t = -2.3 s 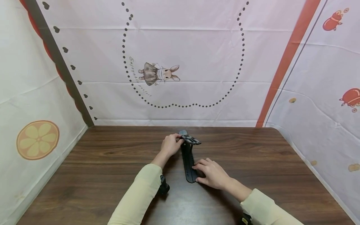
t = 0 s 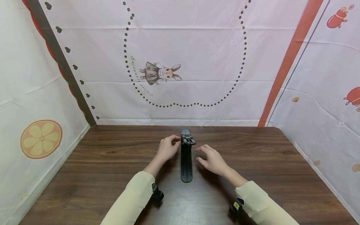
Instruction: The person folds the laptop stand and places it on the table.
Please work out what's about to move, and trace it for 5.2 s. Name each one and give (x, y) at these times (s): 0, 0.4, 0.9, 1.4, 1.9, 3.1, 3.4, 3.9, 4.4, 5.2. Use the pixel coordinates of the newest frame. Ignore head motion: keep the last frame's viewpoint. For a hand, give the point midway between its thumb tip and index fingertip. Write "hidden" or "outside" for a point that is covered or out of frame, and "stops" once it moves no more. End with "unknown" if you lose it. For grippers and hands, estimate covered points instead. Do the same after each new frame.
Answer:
right hand: (194, 155) (193, 147) (190, 147) (189, 147) (189, 148) (190, 146) (189, 145) (190, 143) stops

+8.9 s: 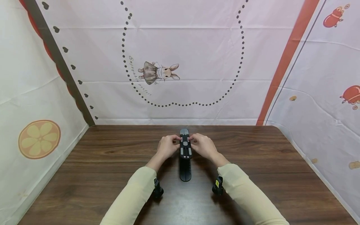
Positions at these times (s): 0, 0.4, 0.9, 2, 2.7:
left hand: (179, 142) (179, 145) (179, 147) (178, 150) (178, 151)

